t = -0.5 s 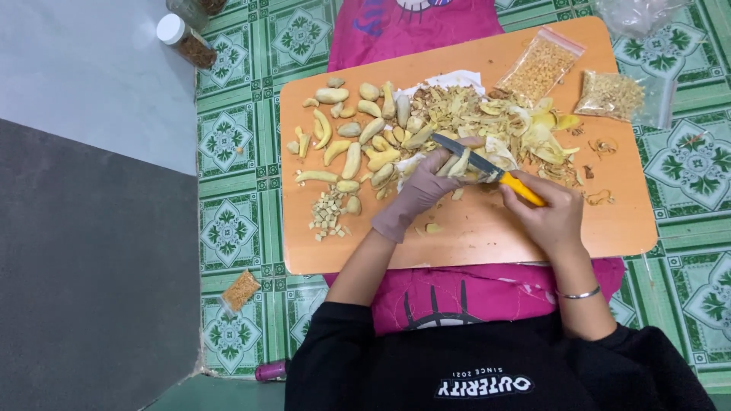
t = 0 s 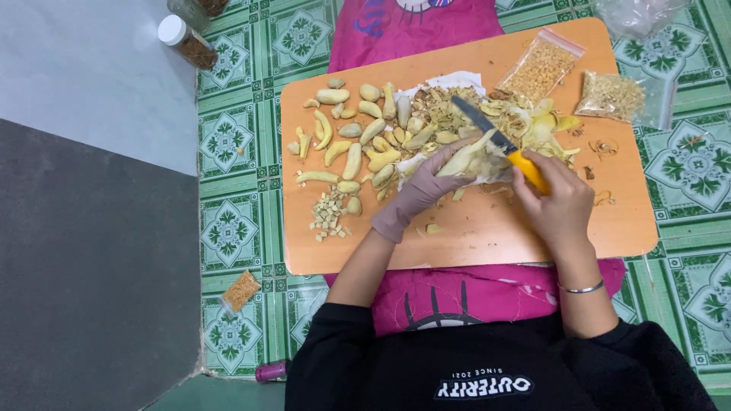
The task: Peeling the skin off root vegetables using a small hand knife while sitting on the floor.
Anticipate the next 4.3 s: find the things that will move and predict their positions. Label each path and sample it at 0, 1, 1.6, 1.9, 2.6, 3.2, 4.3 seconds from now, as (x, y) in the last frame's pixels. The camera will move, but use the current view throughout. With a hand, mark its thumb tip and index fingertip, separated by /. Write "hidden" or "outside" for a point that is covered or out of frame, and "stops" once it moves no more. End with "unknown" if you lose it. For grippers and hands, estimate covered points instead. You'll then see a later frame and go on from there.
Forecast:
yellow-handled knife: (503, 143) (499, 137) (504, 153) (529, 143) (512, 167) (495, 181) (491, 177)
left hand: (472, 180)/(471, 137) (464, 168)/(471, 136) (466, 173)/(461, 136) (457, 159)/(452, 126) (442, 144)/(457, 138) (467, 179)/(455, 122) (470, 182)/(466, 142)
right hand: (519, 168)/(525, 155) (511, 163)/(514, 147) (521, 181)/(520, 164) (543, 174)/(547, 160) (523, 186)/(529, 185) (512, 196)/(519, 187) (510, 194)/(517, 186)

